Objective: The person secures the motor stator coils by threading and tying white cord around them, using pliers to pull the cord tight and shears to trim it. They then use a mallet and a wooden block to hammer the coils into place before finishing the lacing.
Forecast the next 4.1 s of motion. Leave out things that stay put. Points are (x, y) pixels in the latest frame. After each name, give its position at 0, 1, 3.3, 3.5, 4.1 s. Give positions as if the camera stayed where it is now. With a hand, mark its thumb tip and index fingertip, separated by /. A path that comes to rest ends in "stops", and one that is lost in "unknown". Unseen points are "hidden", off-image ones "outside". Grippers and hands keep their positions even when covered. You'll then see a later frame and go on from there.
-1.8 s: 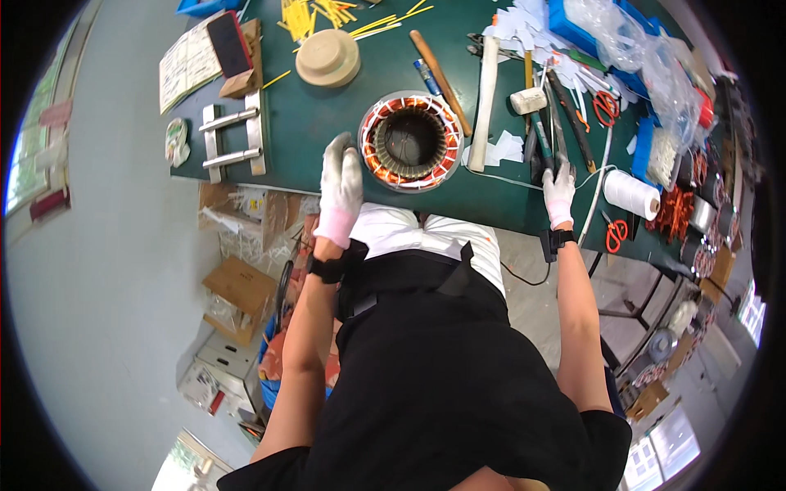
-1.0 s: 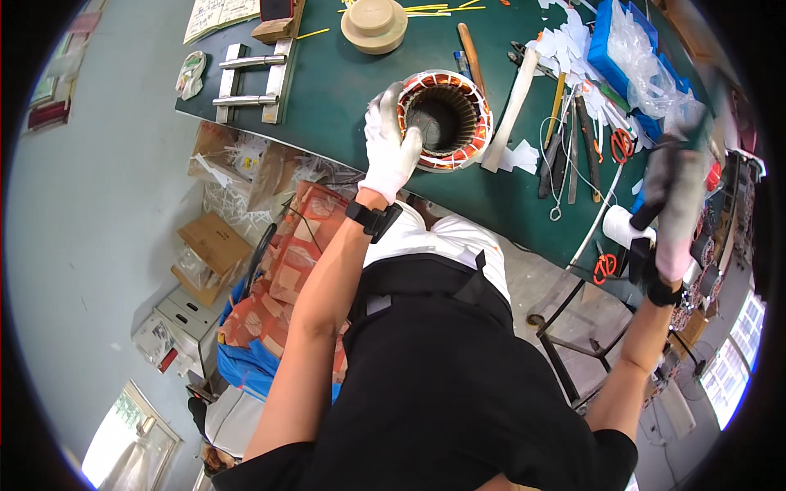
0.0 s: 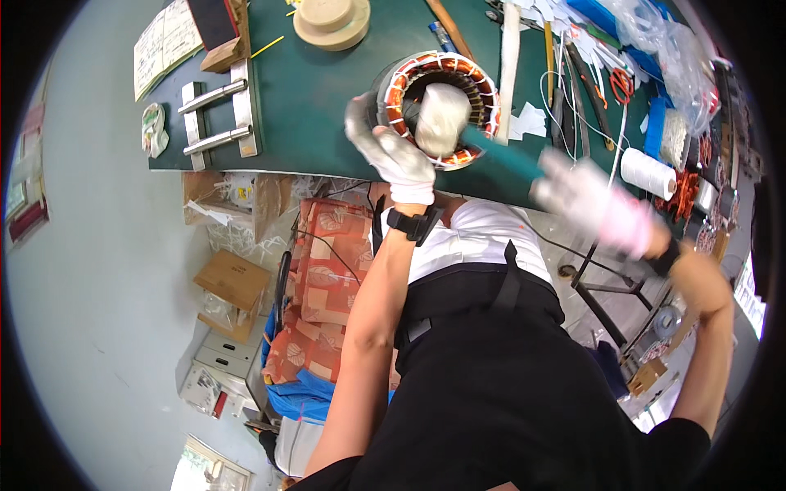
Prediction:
motor stator with copper coils: (436, 110) (436, 105) (460, 99) (440, 103) (460, 102)
left hand: (390, 123)/(364, 94) (392, 126)/(363, 101) (376, 124)/(370, 103) (349, 131)/(339, 110) (391, 127)/(380, 104)
right hand: (640, 186)/(631, 176) (640, 123)/(630, 77) (696, 308)/(692, 295) (615, 171)/(623, 143) (656, 214)/(659, 189)

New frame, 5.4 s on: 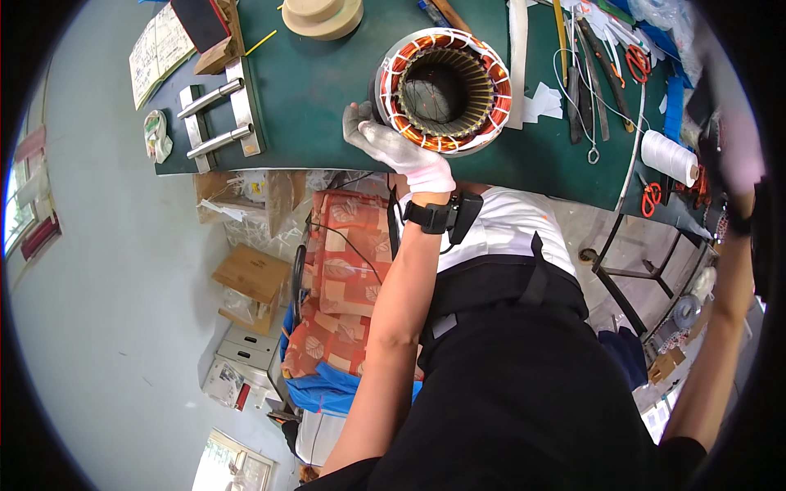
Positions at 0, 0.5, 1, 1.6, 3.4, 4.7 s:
motor stator with copper coils: (442, 92) (443, 92) (443, 95) (430, 96) (443, 87) (416, 91)
mallet with white head and green handle: hidden (478, 125) (478, 95) hidden hidden (598, 84)
left hand: (357, 124)/(352, 106) (359, 124)/(359, 101) (346, 117)/(348, 96) (353, 135)/(346, 115) (350, 117)/(353, 95) (376, 111)/(346, 97)
right hand: (662, 129)/(663, 111) (585, 173)/(591, 149) (570, 163)/(568, 137) (629, 78)/(621, 69) (626, 153)/(632, 125) (641, 196)/(646, 177)

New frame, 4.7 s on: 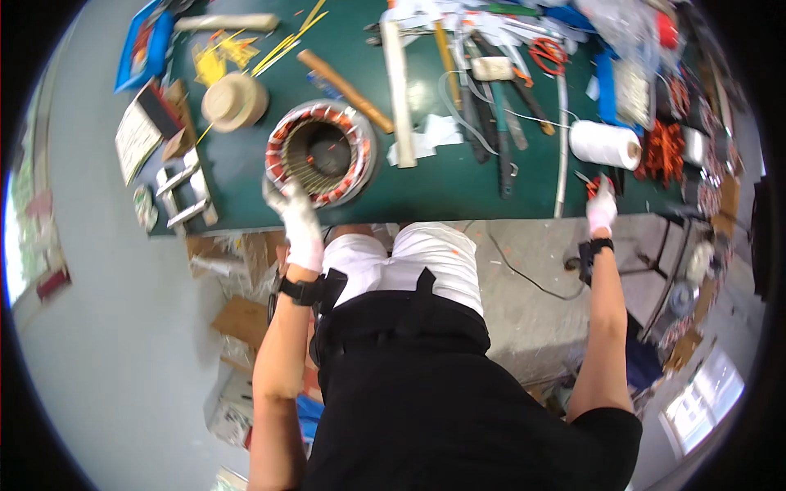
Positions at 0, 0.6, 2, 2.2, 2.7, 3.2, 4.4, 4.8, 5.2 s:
motor stator with copper coils: (321, 153) (320, 149) (306, 143) (307, 142) (305, 143) (321, 155) (331, 164) (353, 172) (366, 180)
red-handled shears: (594, 185) (555, 221) (374, 214) (368, 212) (375, 223) (476, 243) (534, 150) stops
left hand: (286, 179)/(267, 170) (295, 160)/(270, 133) (318, 169)/(305, 124) (320, 170)/(307, 124) (314, 170)/(307, 125) (313, 166)/(303, 122) (371, 218)/(348, 213) (392, 235)/(369, 225) (401, 251)/(382, 246)
right hand: (597, 194)/(600, 172) (550, 224)/(555, 198) (368, 184)/(385, 223) (362, 184)/(380, 221) (368, 200)/(385, 229) (469, 230)/(482, 215) (387, 210)/(386, 217) (398, 215)/(400, 221) (397, 214)/(402, 224)

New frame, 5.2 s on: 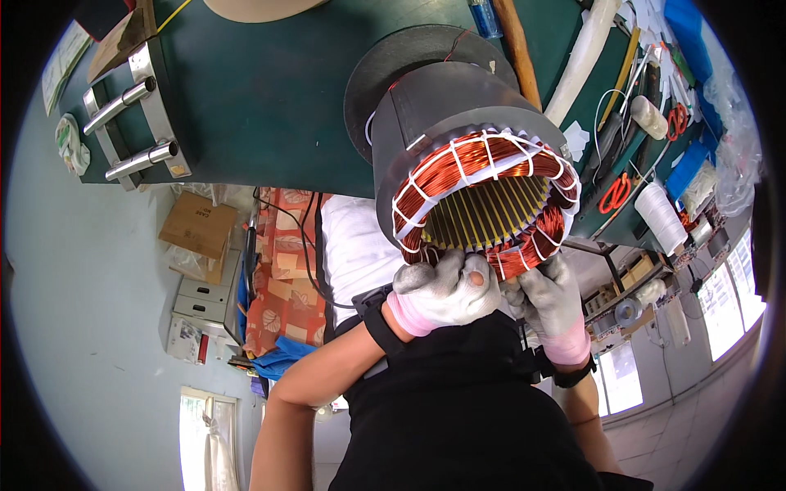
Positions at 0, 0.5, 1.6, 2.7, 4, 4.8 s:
motor stator with copper coils: (464, 160) (462, 157) (447, 158) (474, 191) (475, 177) (472, 201)
left hand: (486, 274)/(473, 269) (485, 275)/(474, 273) (415, 238)/(416, 253) (437, 209)/(441, 189) (443, 151)/(477, 87) (445, 180)/(472, 97)
right hand: (520, 259)/(511, 260) (519, 263)/(510, 255) (516, 178)/(518, 173) (541, 169)/(545, 163) (613, 23)/outside (629, 56)/(631, 40)

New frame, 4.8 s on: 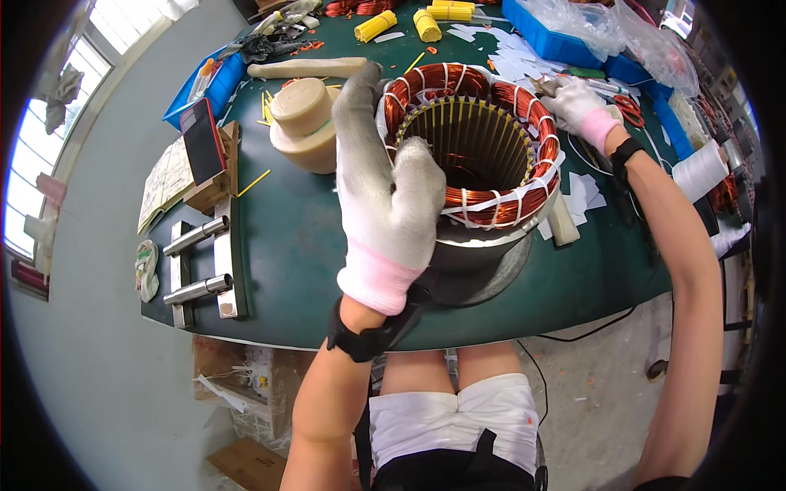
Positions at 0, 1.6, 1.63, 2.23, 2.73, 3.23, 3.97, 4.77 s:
motor stator with copper coils: (467, 178) (472, 205) (472, 205) (472, 214) (470, 215) (468, 216) (476, 199) (435, 188)
black-handled needle-nose pliers: (549, 88) (584, 227) (584, 225) (584, 222) (572, 226) (577, 222) (563, 240) (563, 266)
left hand: (413, 142)/(362, 58) (382, 155)/(399, 149) (379, 155)/(395, 148) (388, 148)/(409, 148) unknown
right hand: (561, 114)/(551, 103) (615, 257)/(614, 242) (615, 256)/(614, 240) (603, 256)/(607, 234) (579, 246)/(602, 250) (588, 244)/(600, 238) (581, 255)/(597, 253) (561, 282)/(571, 280)

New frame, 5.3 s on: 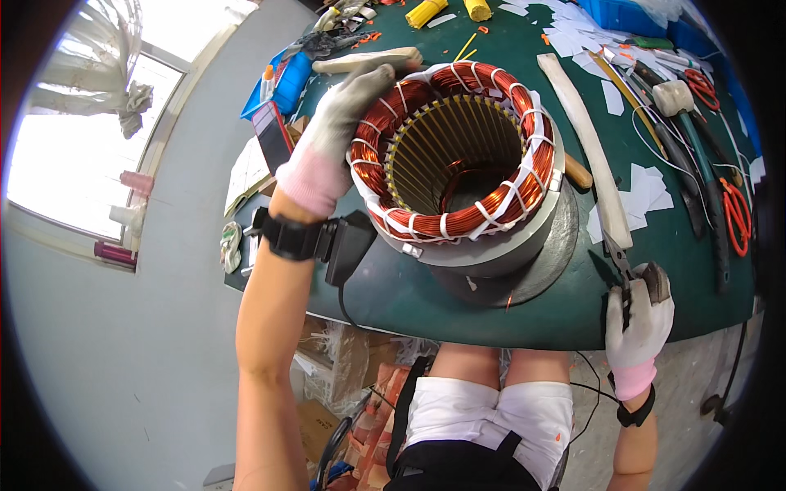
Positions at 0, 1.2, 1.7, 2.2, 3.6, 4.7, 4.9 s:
motor stator with copper coils: (461, 178) (476, 178) (478, 195) (490, 202) (499, 204) stops
black-handled needle-nose pliers: (623, 270) (624, 271) (623, 262) (626, 265) (625, 115) (622, 99) (622, 99)
round stepped wooden block: (331, 125) (331, 125) (331, 125) (331, 125) (365, 127) (478, 174) (504, 105)
left hand: (388, 78)/(413, 67) (366, 120)/(385, 101) (399, 209)/(379, 178) (378, 187)/(397, 160) (382, 149)/(368, 113) (488, 251)/(462, 162) (508, 187)/(504, 145)
right hand: (619, 293)/(629, 292) (618, 281)/(629, 278) (622, 270)/(632, 271) (621, 267)/(633, 268) (632, 202)/(642, 176) (648, 231)/(641, 220) (450, 146)/(420, 46)

